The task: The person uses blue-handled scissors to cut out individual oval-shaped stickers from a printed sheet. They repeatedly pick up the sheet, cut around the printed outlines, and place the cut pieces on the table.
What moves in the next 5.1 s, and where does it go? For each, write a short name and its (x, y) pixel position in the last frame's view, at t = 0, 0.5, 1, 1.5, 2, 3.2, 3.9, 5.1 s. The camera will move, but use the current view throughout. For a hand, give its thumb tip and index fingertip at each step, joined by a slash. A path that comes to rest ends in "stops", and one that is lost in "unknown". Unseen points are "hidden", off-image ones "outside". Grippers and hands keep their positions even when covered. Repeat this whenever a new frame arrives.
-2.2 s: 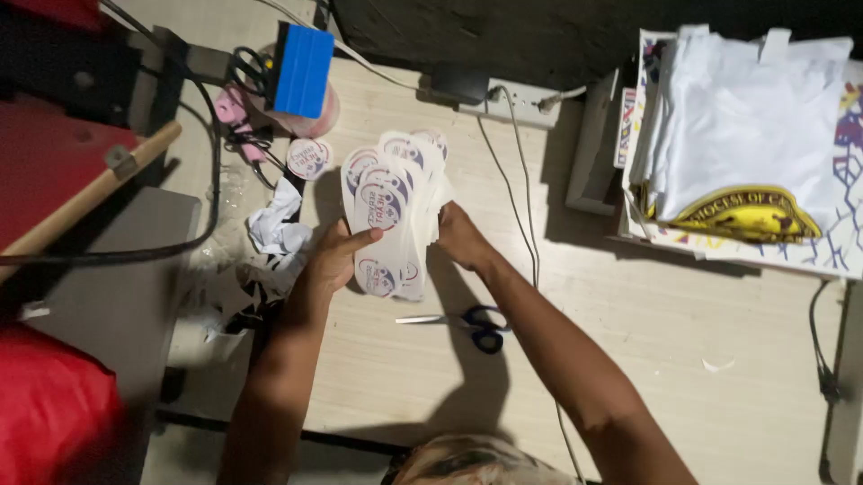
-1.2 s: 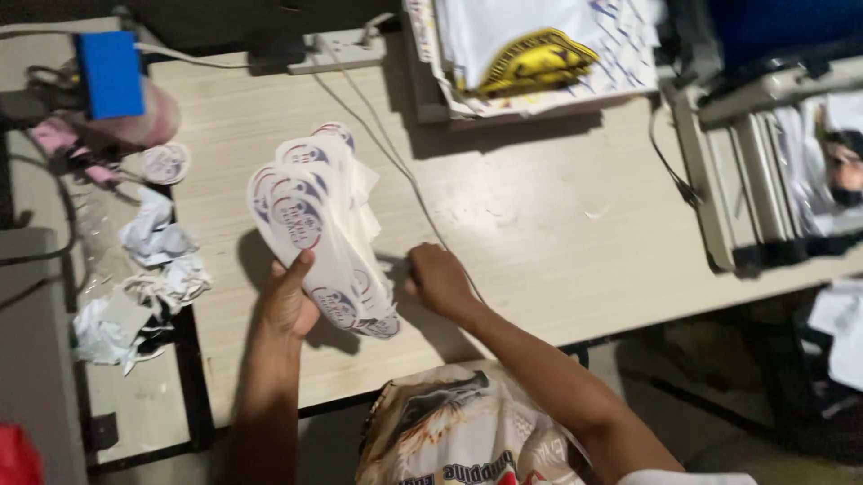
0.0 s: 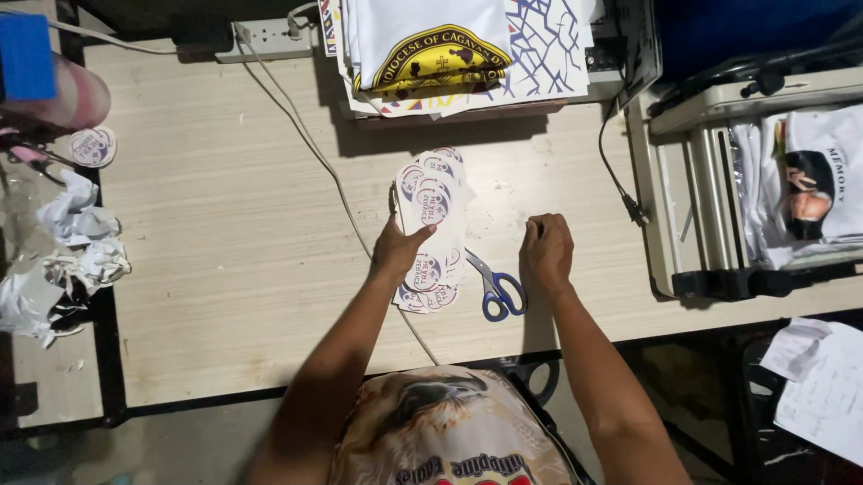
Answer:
blue-handled scissors: (495, 284) (495, 284) (495, 284) (493, 278) (501, 289) (517, 273) (505, 292) (505, 292)
large pile of printed sticker sheets: (430, 229) (438, 231) (419, 230) (419, 244) (419, 244) (421, 245) (412, 249) (425, 249)
left hand: (435, 229)/(414, 211) (427, 227)/(394, 200) (388, 275)/(398, 267) (207, 263)/(212, 254) (164, 250)/(125, 235) (397, 266)/(390, 277) (387, 258)/(381, 252) (377, 253)/(388, 248)
right hand: (530, 222)/(534, 222) (481, 238)/(490, 231) (418, 291)/(419, 268) (501, 299)/(512, 279) (515, 310)/(523, 290) (514, 297)/(526, 280) (406, 273)/(423, 254) (433, 250)/(433, 249)

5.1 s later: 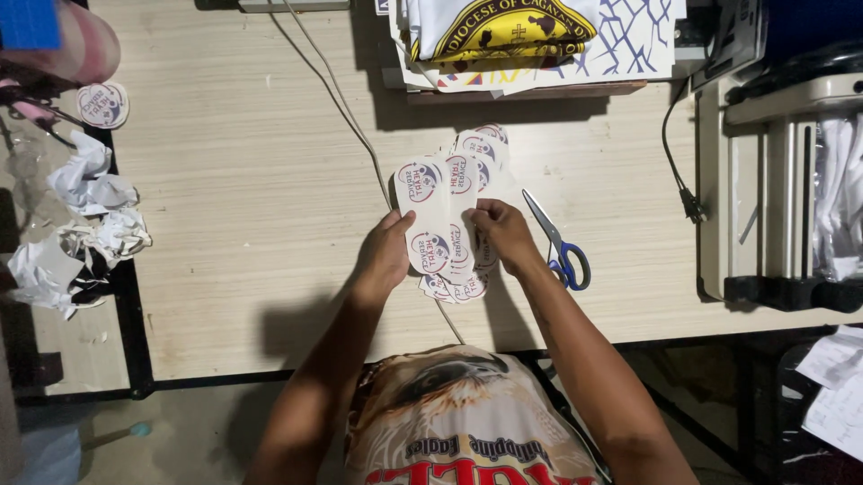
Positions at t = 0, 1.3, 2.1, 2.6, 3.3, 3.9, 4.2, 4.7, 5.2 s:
stack of rounded trimmed stickers: (462, 213) (502, 192) (449, 221) (475, 239) (492, 235) (426, 266) (397, 264) (410, 322) (601, 188)
small bunch of rounded trimmed stickers: (423, 216) (313, 232) (22, 234) (371, 236) (404, 232) hidden hidden hidden hidden
left hand: (411, 213)/(422, 207) (305, 235)/(307, 233) (58, 235)/(58, 232) (365, 241)/(367, 218) (395, 239)/(403, 218) (419, 251)/(429, 228) (382, 271)/(383, 229) (407, 318)/(404, 265) (425, 262)/(431, 248)
right hand: (473, 212)/(470, 211) (532, 192)/(527, 183) (485, 214)/(482, 207) (503, 240)/(497, 216) (527, 233)/(498, 218) (446, 264)/(461, 217) (482, 252)/(432, 242) (449, 291)/(421, 260) (618, 220)/(626, 201)

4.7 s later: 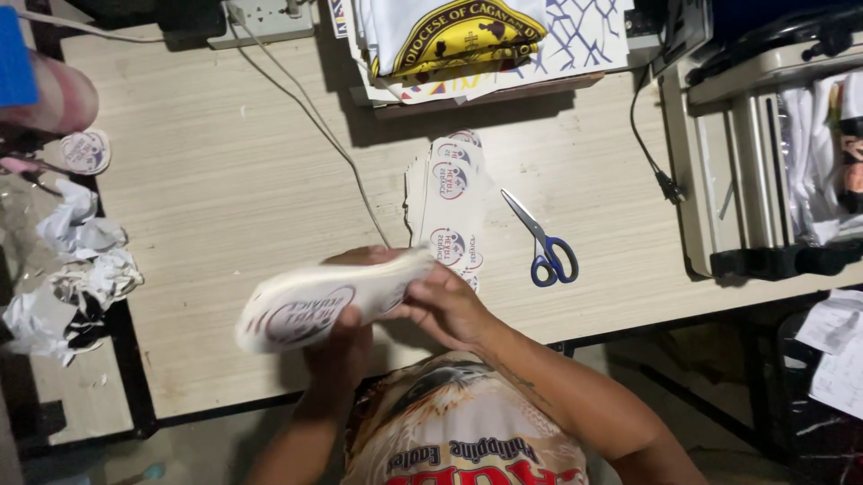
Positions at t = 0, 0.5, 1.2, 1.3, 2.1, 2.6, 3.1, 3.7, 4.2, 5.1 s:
blue-handled scissors: (543, 242) (543, 242) (543, 242) (543, 242) (543, 242) (528, 243) (507, 236) (449, 283) (431, 298) (450, 297)
large pile of printed sticker sheets: (448, 209) (448, 209) (426, 219) (428, 217) (418, 219) stops
stack of rounded trimmed stickers: (337, 299) (554, 168) (535, 175) stops
single sticker sheet with two heart logos: hidden hidden (442, 217) (447, 217) (426, 249) (396, 234) (365, 238) (281, 246) (283, 247) (282, 221)
left hand: (366, 310)/(363, 262) (394, 261)/(399, 247) (420, 263)/(421, 242) (421, 263)/(422, 244) (434, 254)/(444, 246) (409, 239)/(423, 239) (410, 256)/(413, 239) (392, 248)/(376, 209) (404, 254)/(393, 212) (405, 263)/(388, 196)
right hand: (412, 283)/(385, 258) (580, 198)/(586, 180) (445, 244)/(469, 243) (454, 237)/(469, 243) (459, 255)/(457, 260) (534, 272)/(546, 253) (491, 270)/(486, 249) (437, 331)/(433, 297) (416, 346)/(421, 323) (442, 339)/(448, 333)

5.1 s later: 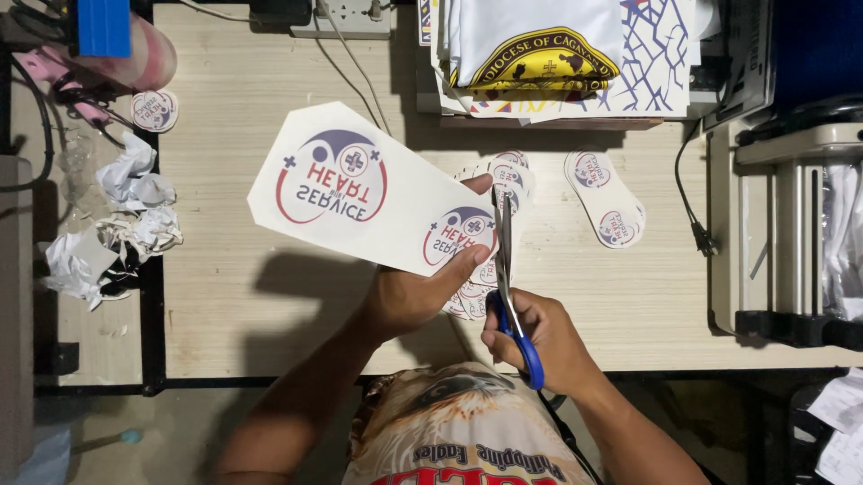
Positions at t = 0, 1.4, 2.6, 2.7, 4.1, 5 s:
blue-handled scissors: (508, 296) (508, 298) (511, 274) (510, 274) (536, 243) (546, 248)
single sticker sheet with two heart logos: (375, 193) (465, 152) (475, 170) (473, 169) (492, 209) (468, 225)
left hand: (482, 253)/(477, 187) (464, 239)/(458, 208) (469, 245)/(465, 213) (467, 245)/(464, 214) (474, 273)/(478, 240) (438, 283)/(448, 247)
right hand: (486, 338)/(492, 333) (477, 339)/(481, 330) (477, 308)/(480, 301) (477, 307)/(482, 303) (497, 270)/(486, 268) (516, 285)/(527, 292)

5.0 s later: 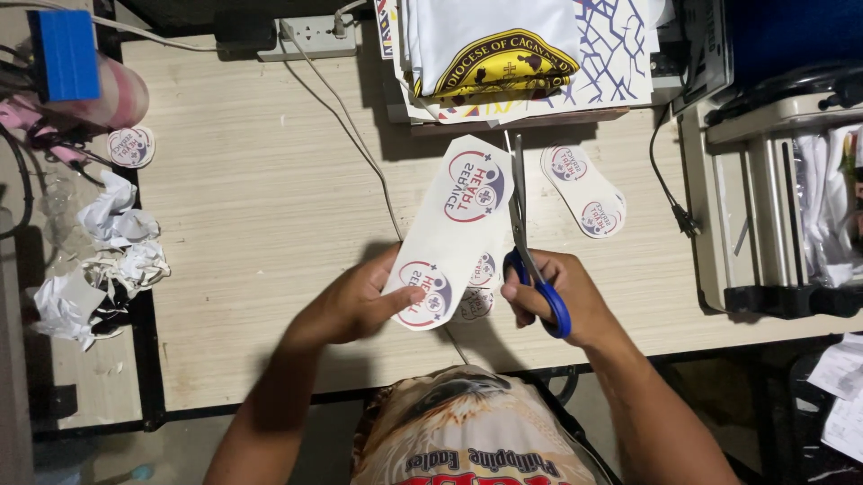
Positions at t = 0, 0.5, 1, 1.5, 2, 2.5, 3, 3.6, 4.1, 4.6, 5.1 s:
blue-handled scissors: (525, 249) (535, 260) (485, 276) (487, 278) (491, 270) (490, 271) (500, 271) (496, 279) (502, 274) (506, 276) (520, 282)
single sticker sheet with two heart logos: (449, 233) (424, 233) (410, 168) (393, 201) (377, 229) (372, 225) (378, 202) (379, 204) (381, 213) (381, 207) (383, 171)
left hand: (424, 293)/(432, 256) (382, 286)/(395, 254) (421, 235)/(413, 179) (453, 216)/(453, 200) (458, 234)/(460, 219) (455, 232)/(458, 221) (453, 240)/(458, 230) (453, 244)/(459, 231) (456, 252)/(461, 242) (455, 253)/(457, 242) (443, 248)/(444, 234)
right hand: (501, 288)/(512, 294) (524, 300)/(538, 306) (465, 312)/(475, 318) (460, 318)/(472, 321) (464, 313)/(469, 306) (467, 311)/(475, 316) (479, 314)/(482, 311) (473, 329)/(475, 316) (475, 321)/(477, 309) (485, 319)/(491, 316) (509, 325)/(515, 324)

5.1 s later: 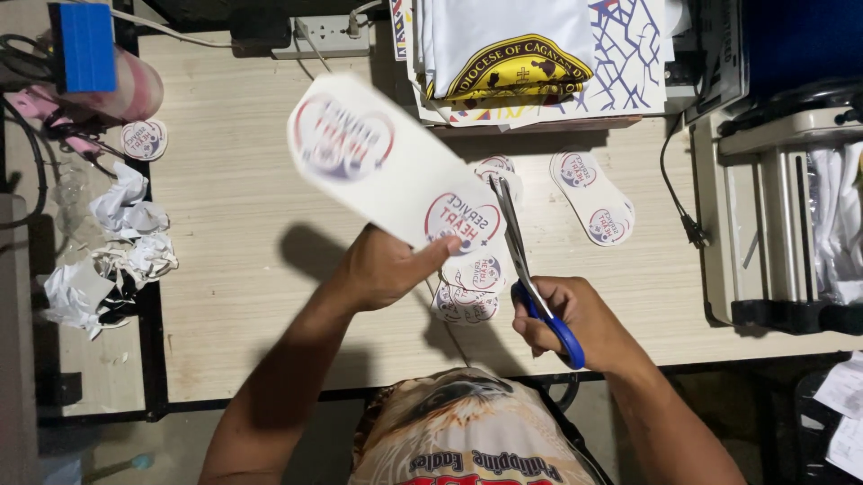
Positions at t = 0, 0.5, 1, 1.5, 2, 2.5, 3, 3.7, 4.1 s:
blue-handled scissors: (529, 282) (501, 298) (505, 299) (507, 298) (504, 290) (506, 282) (509, 275) (517, 267) (523, 256)
single sticker sheet with two heart logos: (396, 166) (397, 156) (412, 152) (423, 153) (441, 170) (451, 188) (462, 204) (471, 219) (473, 237)
left hand: (454, 244)/(455, 231) (455, 235)/(458, 222) (460, 243)/(460, 227) (458, 244)/(461, 232) (463, 256)/(467, 245) (468, 271)/(464, 262) (471, 284)/(470, 277) (469, 269)/(477, 252) (464, 286)/(472, 264)
right hand: (516, 324)/(522, 324) (482, 341)/(492, 337) (487, 340)/(493, 337) (491, 339)/(498, 341) (481, 331)/(489, 328) (477, 321)/(487, 322) (479, 312)/(478, 306) (478, 302)/(475, 293) (487, 290)/(484, 279)

